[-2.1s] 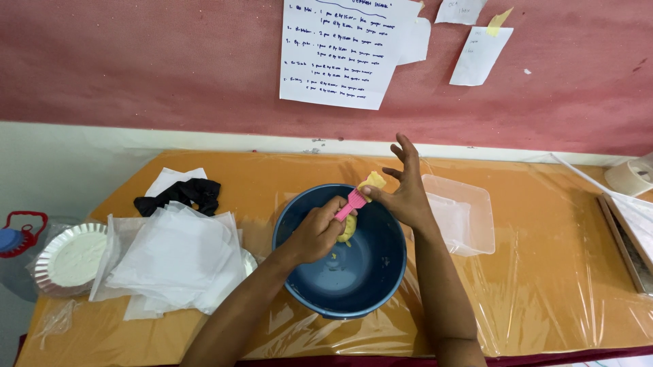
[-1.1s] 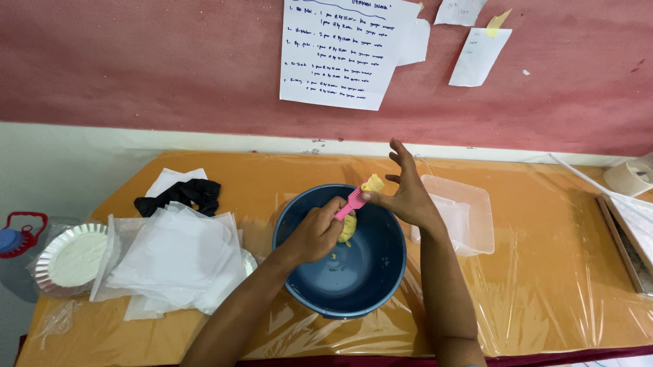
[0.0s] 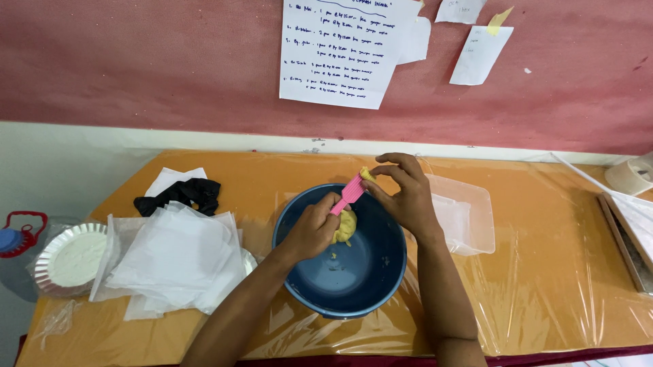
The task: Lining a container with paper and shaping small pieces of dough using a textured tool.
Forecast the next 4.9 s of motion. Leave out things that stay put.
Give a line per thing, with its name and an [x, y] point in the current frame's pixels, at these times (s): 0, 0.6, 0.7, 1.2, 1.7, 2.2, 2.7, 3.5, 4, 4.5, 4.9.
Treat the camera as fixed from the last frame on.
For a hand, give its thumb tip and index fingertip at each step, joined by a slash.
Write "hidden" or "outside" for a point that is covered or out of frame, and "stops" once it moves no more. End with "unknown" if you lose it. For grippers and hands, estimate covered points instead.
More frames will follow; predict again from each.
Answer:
pink ridged plastic paddle: [350, 193] [349, 192] [349, 192] [356, 188] [358, 189] [358, 190] [359, 190] [353, 184] [335, 171] [317, 163] [313, 160]
small rolled yellow dough piece: [366, 174] [366, 172] [367, 173] [421, 149] [433, 203] [427, 202] stops
left hand: [335, 220]/[345, 216] [334, 219]/[345, 216] [335, 219]/[345, 216] [334, 219]/[349, 212] [335, 221]/[352, 213] [336, 221]/[353, 213] [335, 221]/[352, 214] [334, 218]/[349, 208] [326, 203]/[338, 198] [313, 184]/[325, 195] [311, 184]/[324, 189]
right hand: [365, 182]/[373, 174] [364, 180]/[373, 173] [365, 180]/[374, 172] [422, 152]/[422, 152] [433, 205]/[436, 200] [426, 205]/[429, 198] [425, 207]/[429, 201] [441, 175]/[440, 170] [351, 223]/[343, 211] [331, 249]/[324, 218] [339, 227]/[328, 215]

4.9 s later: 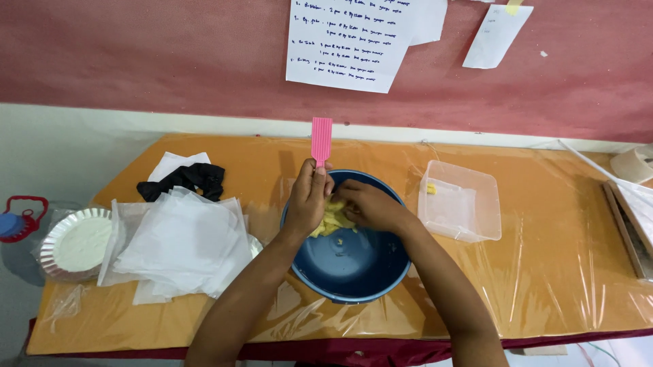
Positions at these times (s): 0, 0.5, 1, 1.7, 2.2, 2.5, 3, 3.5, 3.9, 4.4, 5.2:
pink ridged plastic paddle: [321, 143] [326, 156] [333, 167] [341, 179] [341, 179] [342, 178] [341, 176] [350, 174] [348, 171] [357, 170] [325, 172]
small soft yellow dough portion: hidden [348, 182] [350, 187] [359, 193] [365, 191] [367, 190] [372, 186] [424, 160] [391, 160] [370, 179] [359, 180]
left hand: [319, 167]/[332, 173] [354, 196]/[339, 181] [352, 196]/[343, 187] [359, 202]/[352, 197] [358, 203]/[354, 194] [358, 202]/[354, 194] [356, 201]/[354, 190] [347, 201]/[343, 191] [353, 194]/[336, 204] [345, 183]/[350, 193] [361, 195]/[348, 168]
right hand: [346, 212]/[334, 200] [355, 188]/[353, 175] [355, 194]/[356, 175] [362, 201]/[365, 187] [367, 195]/[371, 184] [370, 193]/[375, 183] [375, 189]/[379, 179] [422, 165]/[430, 156] [392, 175]/[396, 160] [368, 187]/[368, 177] [361, 188]/[364, 172]

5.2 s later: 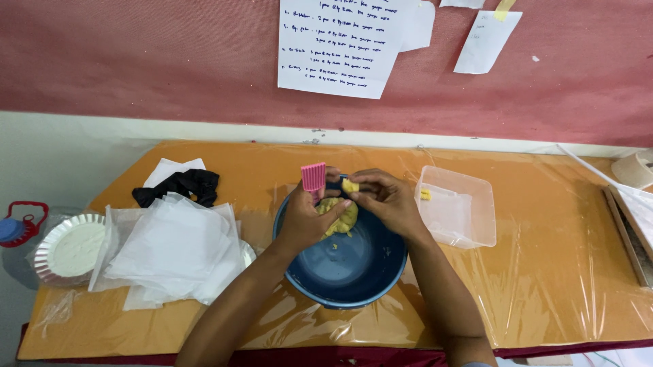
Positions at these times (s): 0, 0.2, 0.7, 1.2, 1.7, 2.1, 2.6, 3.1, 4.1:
pink ridged plastic paddle: [314, 179] [319, 186] [320, 193] [325, 197] [324, 194] [336, 192] [344, 183] [349, 188] [359, 192]
small soft yellow dough portion: [350, 187] [348, 190] [348, 195] [346, 201] [389, 173] [390, 167] [352, 184] [354, 188] [363, 190]
left hand: [350, 202]/[337, 175] [352, 206]/[347, 178] [345, 204]/[335, 196] [352, 202]/[327, 214] [343, 198]/[335, 199] [327, 198]/[333, 189] [339, 198]/[346, 203] [343, 205]/[354, 212] [349, 206]/[356, 224]
right hand: [352, 195]/[354, 178] [351, 199]/[356, 182] [348, 203]/[349, 187] [353, 203]/[359, 194] [389, 175]/[397, 169] [392, 176]/[396, 165] [348, 194]/[352, 187] [349, 192]/[360, 178] [355, 189]/[352, 200]

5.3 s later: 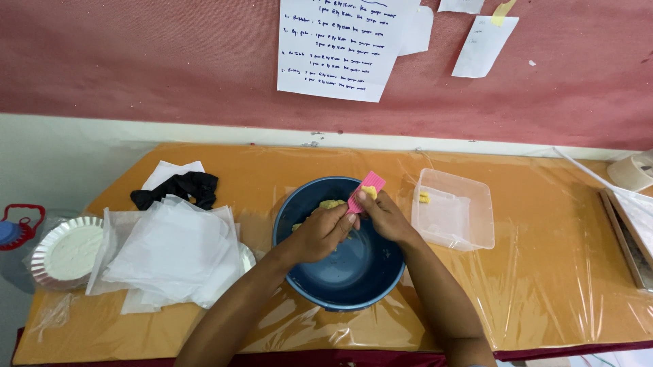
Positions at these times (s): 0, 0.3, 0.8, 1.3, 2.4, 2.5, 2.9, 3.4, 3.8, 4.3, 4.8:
right hand: [356, 191]/[352, 219] [350, 195]/[348, 221] [363, 190]/[355, 214] [355, 188]/[356, 213] [375, 181]/[368, 209] [376, 181]/[367, 208] [374, 191]/[364, 194] [372, 196]/[360, 197] [373, 196]/[363, 201] [362, 197]/[362, 217] [351, 199]/[355, 224]

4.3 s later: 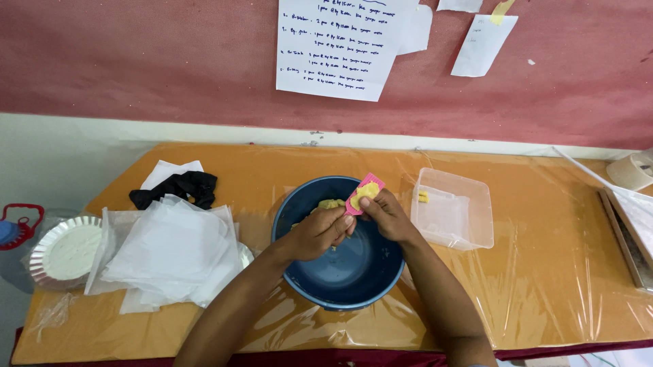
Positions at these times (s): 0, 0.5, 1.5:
right hand: [362, 197]/[362, 217] [351, 199]/[354, 223] [348, 203]/[345, 219]

